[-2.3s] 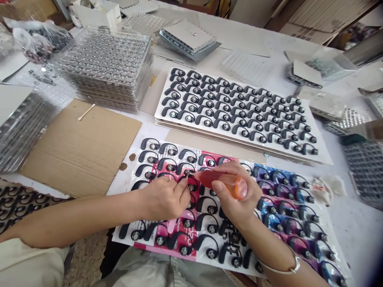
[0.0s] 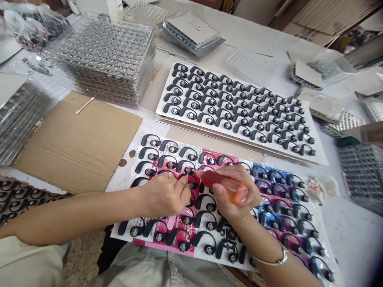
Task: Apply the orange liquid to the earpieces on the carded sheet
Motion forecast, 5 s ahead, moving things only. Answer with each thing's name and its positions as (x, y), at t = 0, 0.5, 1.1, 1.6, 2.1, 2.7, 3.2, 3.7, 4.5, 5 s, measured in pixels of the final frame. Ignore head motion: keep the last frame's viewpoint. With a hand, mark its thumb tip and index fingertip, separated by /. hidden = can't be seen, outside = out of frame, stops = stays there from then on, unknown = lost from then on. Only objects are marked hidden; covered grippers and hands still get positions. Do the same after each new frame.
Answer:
orange liquid squeeze bottle: (223, 185) (221, 185) (222, 189) (223, 190) (224, 191) (224, 192) (223, 192) (224, 192) (225, 193) (220, 192)
thin pink applicator stick: hidden hidden hidden hidden (174, 196) (173, 196) (172, 191) (171, 186) (164, 165) (163, 165)
left hand: (185, 190)/(185, 187) (185, 190)/(186, 186) (186, 190)/(186, 185) (184, 186)/(185, 184) (181, 183)/(183, 183) (178, 182)/(182, 183) unknown
right hand: (211, 183)/(218, 173) (209, 184)/(215, 174) (209, 184)/(217, 177) (210, 185)/(218, 179) (211, 186)/(217, 179) (211, 187)/(219, 179) (211, 188)/(218, 181) (210, 188)/(216, 179) (213, 188)/(219, 181) (209, 190)/(214, 181)

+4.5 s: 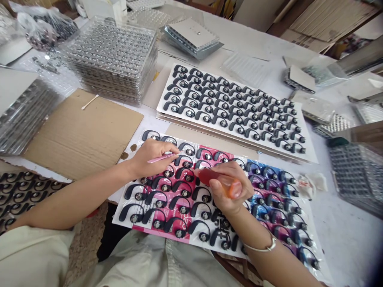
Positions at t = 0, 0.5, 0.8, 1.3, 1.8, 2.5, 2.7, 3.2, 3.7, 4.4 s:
orange liquid squeeze bottle: (219, 182) (214, 182) (213, 181) (221, 179) (302, 155) (232, 186) (225, 187) (219, 187) stops
thin pink applicator stick: (164, 158) (163, 158) (163, 158) (161, 154) (174, 210) (174, 217) (174, 220) stops
left hand: (177, 155)/(179, 155) (177, 154)/(179, 154) (177, 155)/(179, 155) (176, 153)/(177, 152) (186, 199)/(190, 196) (186, 199)/(186, 195) stops
right hand: (208, 178)/(213, 171) (204, 179)/(209, 171) (202, 180)/(208, 171) (213, 174)/(215, 170) (313, 143)/(295, 148) (226, 183)/(226, 174) (215, 183)/(218, 177) (208, 182)/(212, 178) stops

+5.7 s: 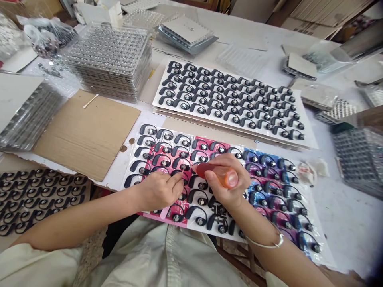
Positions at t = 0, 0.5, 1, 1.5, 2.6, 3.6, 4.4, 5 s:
orange liquid squeeze bottle: (216, 174) (214, 175) (216, 176) (216, 176) (216, 180) (210, 182) (213, 181) (290, 153)
thin pink applicator stick: (168, 205) (168, 205) (168, 205) (168, 204) (138, 135) (122, 122) (132, 164) (168, 222)
left hand: (182, 186)/(182, 181) (181, 186)/(181, 181) (182, 186)/(181, 181) (180, 184)/(181, 182) (158, 135)/(159, 134) (137, 119)/(137, 117) (153, 153)/(156, 148) (174, 200)/(182, 198)
right hand: (204, 172)/(211, 165) (201, 173)/(209, 166) (203, 173)/(209, 167) (203, 173)/(210, 168) (204, 176)/(211, 169) (197, 180)/(204, 173) (200, 178)/(205, 171) (319, 143)/(277, 146)

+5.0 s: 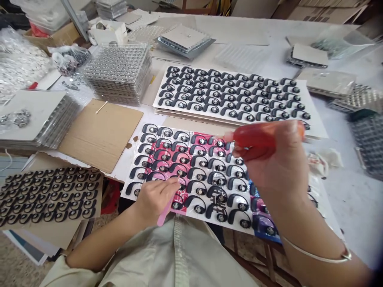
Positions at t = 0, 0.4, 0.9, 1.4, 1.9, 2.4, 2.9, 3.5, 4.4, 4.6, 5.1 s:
orange liquid squeeze bottle: (266, 136) (207, 171) (200, 174) (197, 182) (197, 183) (198, 183) (202, 179) (204, 179) (208, 189) stops
thin pink applicator stick: (167, 206) (168, 212) (170, 213) (171, 216) (171, 216) (172, 216) (171, 216) (169, 215) (164, 207) stops
right hand: (284, 123)/(257, 131) (197, 169)/(201, 163) (189, 172)/(194, 166) (185, 183)/(189, 172) (186, 184)/(189, 174) (187, 183)/(190, 172) (191, 177)/(195, 169) (193, 177)/(198, 169) (198, 186)/(204, 176) (197, 185)/(203, 175) (195, 185)/(201, 176)

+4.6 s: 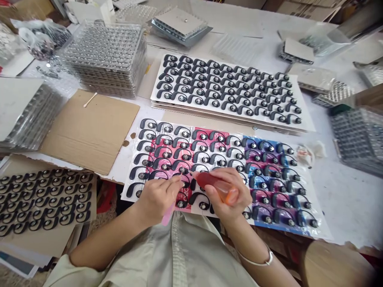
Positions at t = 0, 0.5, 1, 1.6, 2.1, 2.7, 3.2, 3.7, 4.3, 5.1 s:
orange liquid squeeze bottle: (216, 187) (214, 187) (214, 189) (215, 191) (215, 191) (214, 191) (213, 192) (211, 192) (204, 197) (233, 192)
thin pink applicator stick: (171, 208) (170, 209) (171, 209) (111, 155) (114, 157) (114, 157) (115, 157) (115, 158) (115, 158) (134, 209)
left hand: (176, 186)/(182, 185) (176, 187)/(182, 185) (177, 188)/(183, 185) (124, 143)/(122, 140) (127, 145)/(125, 142) (127, 146)/(124, 142) (126, 146)/(125, 142) (127, 146)/(125, 143) (127, 147)/(125, 144) (154, 184)/(155, 180)
right hand: (204, 184)/(210, 173) (202, 183)/(209, 175) (204, 185)/(210, 177) (203, 187)/(209, 179) (203, 187)/(209, 179) (203, 188)/(208, 179) (202, 189)/(206, 180) (201, 189)/(205, 181) (191, 193)/(197, 183) (222, 188)/(225, 178)

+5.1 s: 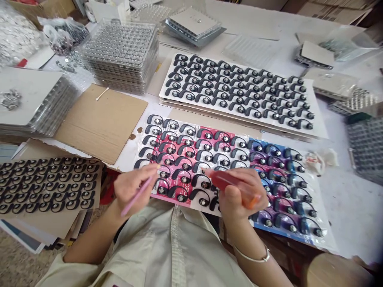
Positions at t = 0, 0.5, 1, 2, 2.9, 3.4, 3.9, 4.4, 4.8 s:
orange liquid squeeze bottle: (235, 188) (256, 178) (253, 183) (214, 182) (213, 184) (215, 185) (217, 185) (225, 189) (219, 186)
thin pink applicator stick: (137, 195) (164, 185) (172, 206) (175, 213) stops
left hand: (157, 175)/(158, 171) (178, 173)/(182, 169) (180, 187)/(189, 186) (183, 187)/(187, 186) stops
right hand: (224, 184)/(227, 175) (262, 177)/(254, 164) (248, 182)/(248, 170) (203, 178)/(210, 170) (200, 181)/(214, 173) (201, 181)/(214, 173) (205, 179)/(218, 173) (214, 184)/(223, 178) (207, 181)/(215, 176)

